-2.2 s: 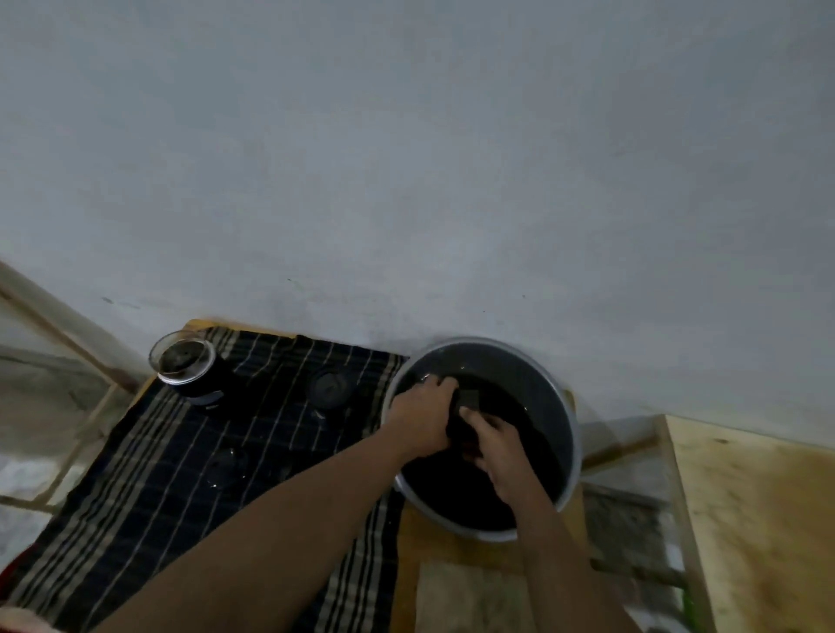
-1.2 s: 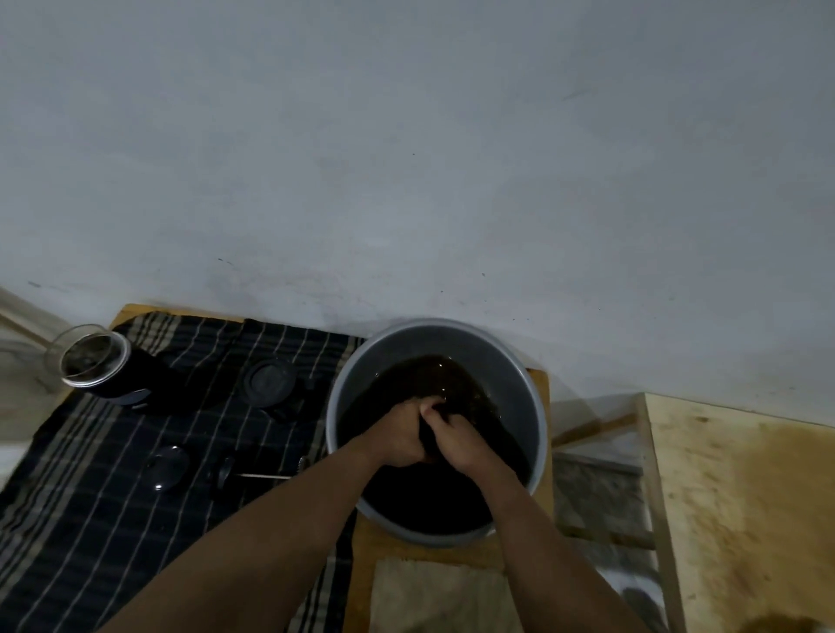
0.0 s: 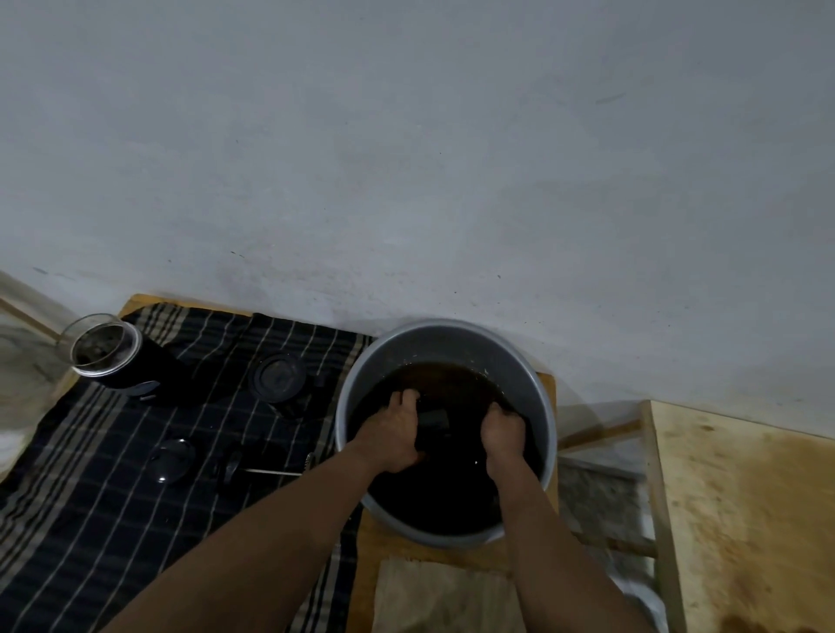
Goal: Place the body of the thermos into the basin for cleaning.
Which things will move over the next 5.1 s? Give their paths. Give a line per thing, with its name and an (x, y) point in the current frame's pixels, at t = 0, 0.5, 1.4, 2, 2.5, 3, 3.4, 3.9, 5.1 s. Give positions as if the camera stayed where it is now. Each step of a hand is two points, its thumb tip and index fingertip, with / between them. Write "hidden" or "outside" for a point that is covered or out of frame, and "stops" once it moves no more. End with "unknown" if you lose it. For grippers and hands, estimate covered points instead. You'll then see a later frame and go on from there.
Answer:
black jar with white round end: (436, 427) (435, 423) (439, 434) (435, 440) (432, 426) (444, 415) (435, 401) (443, 405) (50, 487)
left hand: (425, 458)/(418, 397) (431, 451)/(417, 400) (472, 409)/(447, 386) (411, 464)/(419, 413) (433, 462)/(428, 403) (449, 411)/(437, 379) (451, 424)/(430, 366) (454, 428)/(440, 374) (91, 515)/(87, 441)
right hand: (493, 404)/(480, 411) (484, 394)/(472, 409) (461, 403)/(428, 409) (484, 420)/(480, 426) (429, 417)/(441, 387) (470, 398)/(444, 403) (470, 392)/(460, 376) (484, 394)/(471, 382) (144, 449)/(129, 445)

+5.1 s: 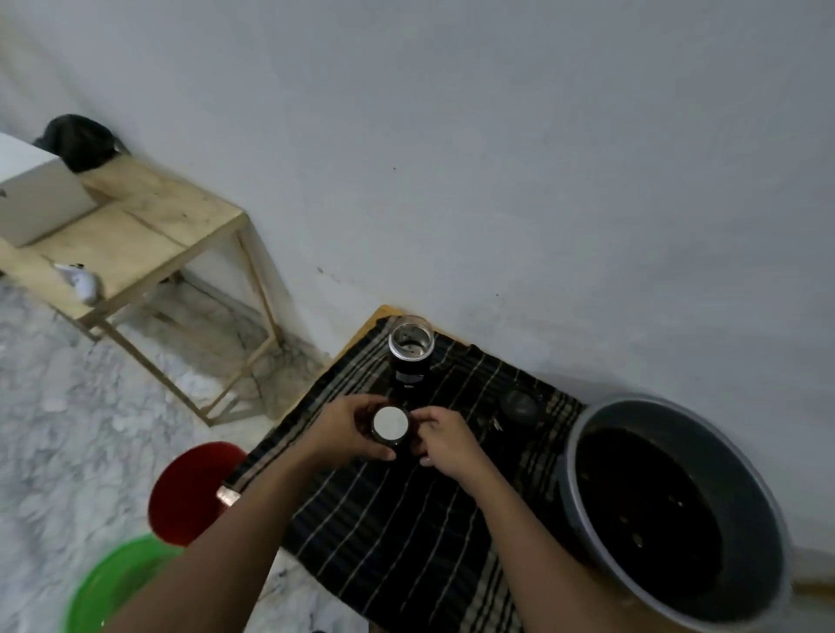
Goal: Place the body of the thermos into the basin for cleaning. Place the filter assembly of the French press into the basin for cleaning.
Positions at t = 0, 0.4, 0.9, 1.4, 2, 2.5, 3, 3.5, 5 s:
black jar with white round end: (390, 429) (357, 410) stops
tall black thermos with clear top: (411, 356) (411, 356) (410, 357) (421, 339) (433, 323) (433, 300) (444, 287) (455, 287) (419, 367)
black cylindrical filter cup: hidden hidden hidden hidden hidden hidden (450, 347) (467, 365) (481, 444)
left hand: (390, 461)/(387, 405) (353, 434)/(345, 385) (388, 367)/(369, 337) (428, 323)/(424, 315) (461, 309)/(442, 297) (462, 269)/(430, 266) (474, 269)/(448, 247) (487, 273)/(461, 250) (433, 425)/(424, 406)
right hand: (423, 425)/(407, 418) (379, 425)/(385, 401) (420, 391)/(426, 370) (401, 401)/(419, 371) (411, 389)/(428, 355) (425, 339)/(462, 308) (472, 344)/(455, 338) (483, 348)/(451, 343) (503, 433)/(485, 429)

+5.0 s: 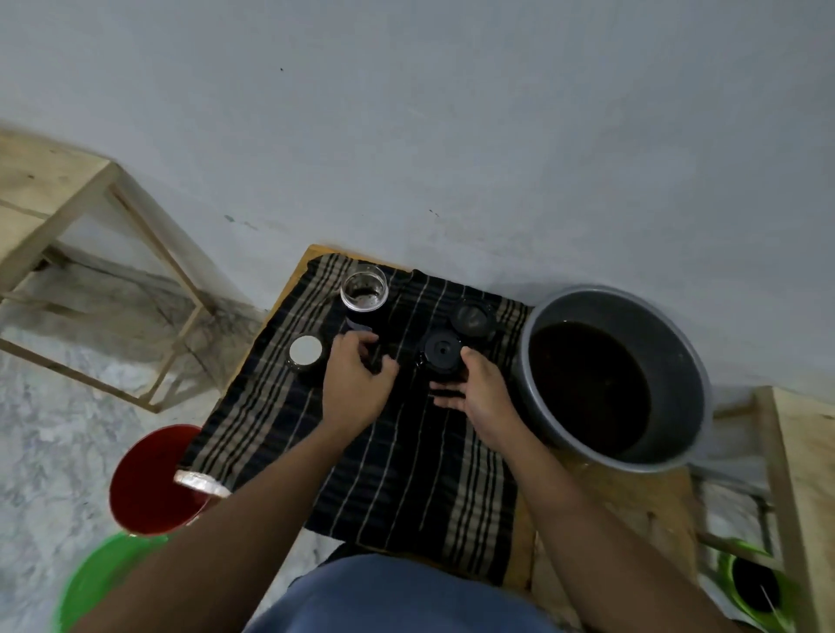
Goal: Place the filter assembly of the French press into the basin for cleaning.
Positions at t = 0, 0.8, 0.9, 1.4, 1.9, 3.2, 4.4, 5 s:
round dark filter disc lid: (442, 347) (447, 440) (449, 439) (448, 437) (483, 371) (575, 378) (574, 375) (589, 372)
black cylindrical filter cup: (441, 365) (445, 464) (446, 464) (446, 453) (446, 453) hidden hidden hidden
left hand: (390, 358)/(377, 341) (430, 445)/(430, 442) (430, 444)/(429, 440) (434, 435)/(431, 455) (466, 352)/(460, 386) (567, 392)/(564, 363) (574, 355)/(572, 377) (590, 351)/(585, 379)
right hand: (461, 350)/(442, 350) (464, 449)/(466, 440) (466, 449)/(466, 438) (465, 441)/(463, 433) (501, 382)/(497, 360) (617, 392)/(595, 399) (608, 376)/(590, 374) (603, 360)/(587, 371)

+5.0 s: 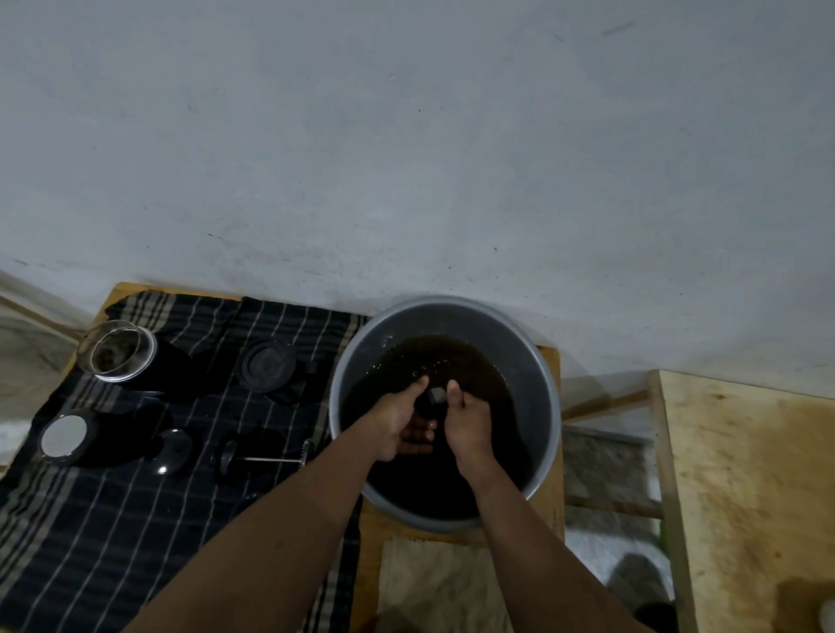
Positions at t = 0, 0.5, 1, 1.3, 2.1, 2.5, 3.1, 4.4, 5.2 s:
round dark filter disc lid: (433, 398) (424, 391) (430, 394) (426, 392) (427, 404) (421, 399) (423, 397) (448, 384) (454, 367)
left hand: (429, 375)/(434, 404) (417, 379)/(427, 397) (431, 387)/(434, 394) (421, 376)/(433, 380) (417, 385)/(434, 400) (415, 381)/(425, 396) (404, 377)/(429, 405) (431, 371)/(444, 368) (455, 389)/(440, 351)
right hand: (447, 382)/(430, 397) (461, 408)/(455, 401) (441, 388)/(440, 380) (432, 391)/(430, 379) (439, 384)/(431, 401) (461, 395)/(446, 401) (421, 393)/(423, 395) (433, 392)/(453, 367) (451, 388)/(459, 359)

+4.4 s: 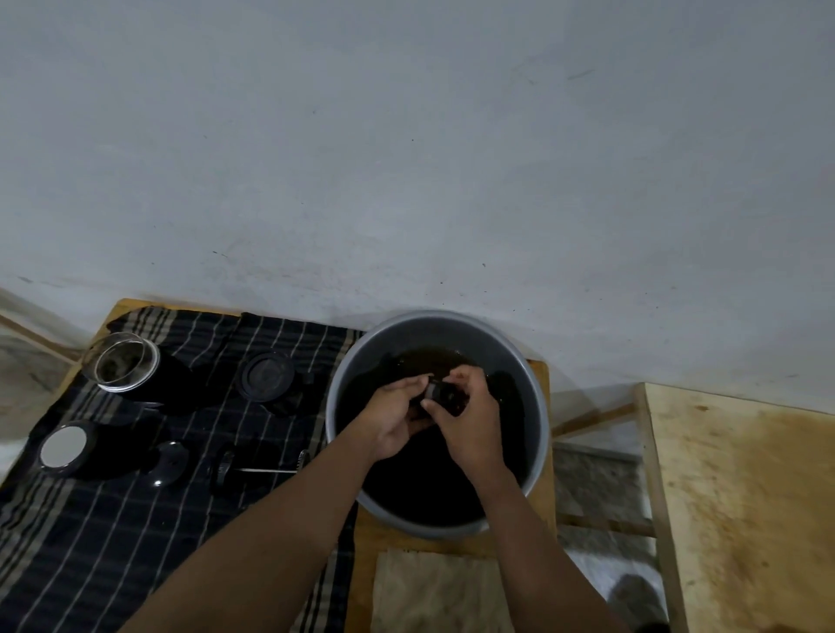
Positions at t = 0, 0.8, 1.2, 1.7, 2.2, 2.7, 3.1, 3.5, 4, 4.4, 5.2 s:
round dark filter disc lid: (441, 394) (446, 377) (446, 389) (439, 381) (187, 456) (171, 514) stops
black cylindrical filter cup: hidden hidden hidden hidden (233, 534) (213, 537) (197, 539) (209, 542) (406, 413) (419, 430) (421, 419)
left hand: (424, 382)/(437, 379) (448, 398)/(433, 362) (446, 400)/(446, 380) (438, 395)/(424, 350) (184, 493)/(168, 448) (171, 547)/(159, 506) (210, 569)/(196, 526) (232, 563)/(234, 504) (398, 439)/(407, 380) (401, 445)/(417, 403) (425, 445)/(427, 394)
right hand: (427, 402)/(446, 377) (444, 398)/(451, 370) (449, 401)/(441, 376) (438, 398)/(433, 368) (226, 464)/(196, 445) (177, 515)/(175, 489) (224, 579)/(235, 495) (221, 569)/(236, 492) (450, 391)/(443, 398) (443, 404)/(430, 410) (429, 400)/(433, 379)

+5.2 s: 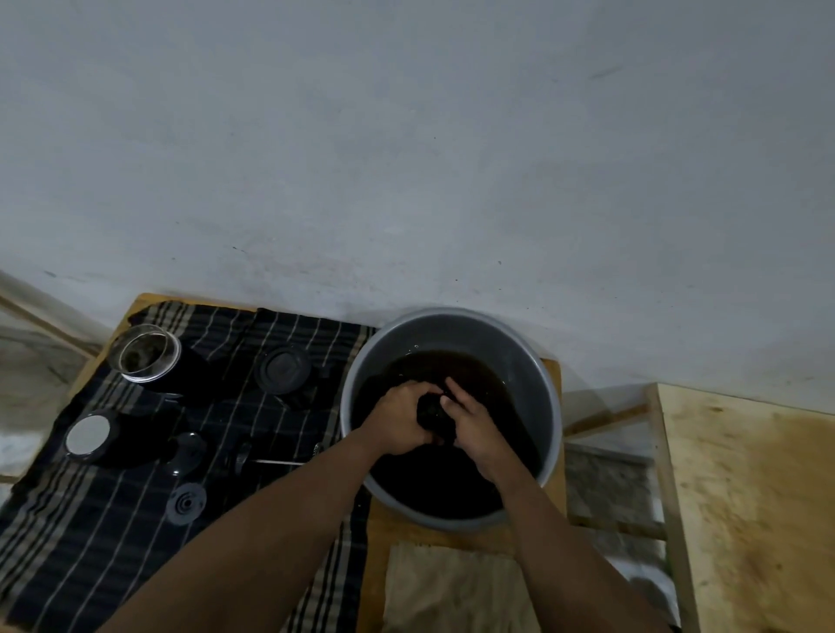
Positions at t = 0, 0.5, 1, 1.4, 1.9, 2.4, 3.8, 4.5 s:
black cylindrical filter cup: (434, 414) (437, 414) (438, 414) (436, 401) (436, 408) (441, 402) (452, 375) (449, 376)
left hand: (438, 440)/(439, 390) (420, 438)/(426, 390) (433, 439)/(437, 391) (456, 423)/(442, 386) (449, 436)/(427, 393) (458, 431)/(436, 365) (430, 349)/(447, 381) (429, 353)/(436, 360)
right hand: (442, 396)/(446, 376) (482, 398)/(475, 404) (458, 395)/(446, 396) (454, 382)/(441, 389) (492, 410)/(483, 407) (464, 401)/(446, 396) (445, 384)/(473, 348) (442, 388)/(463, 356)

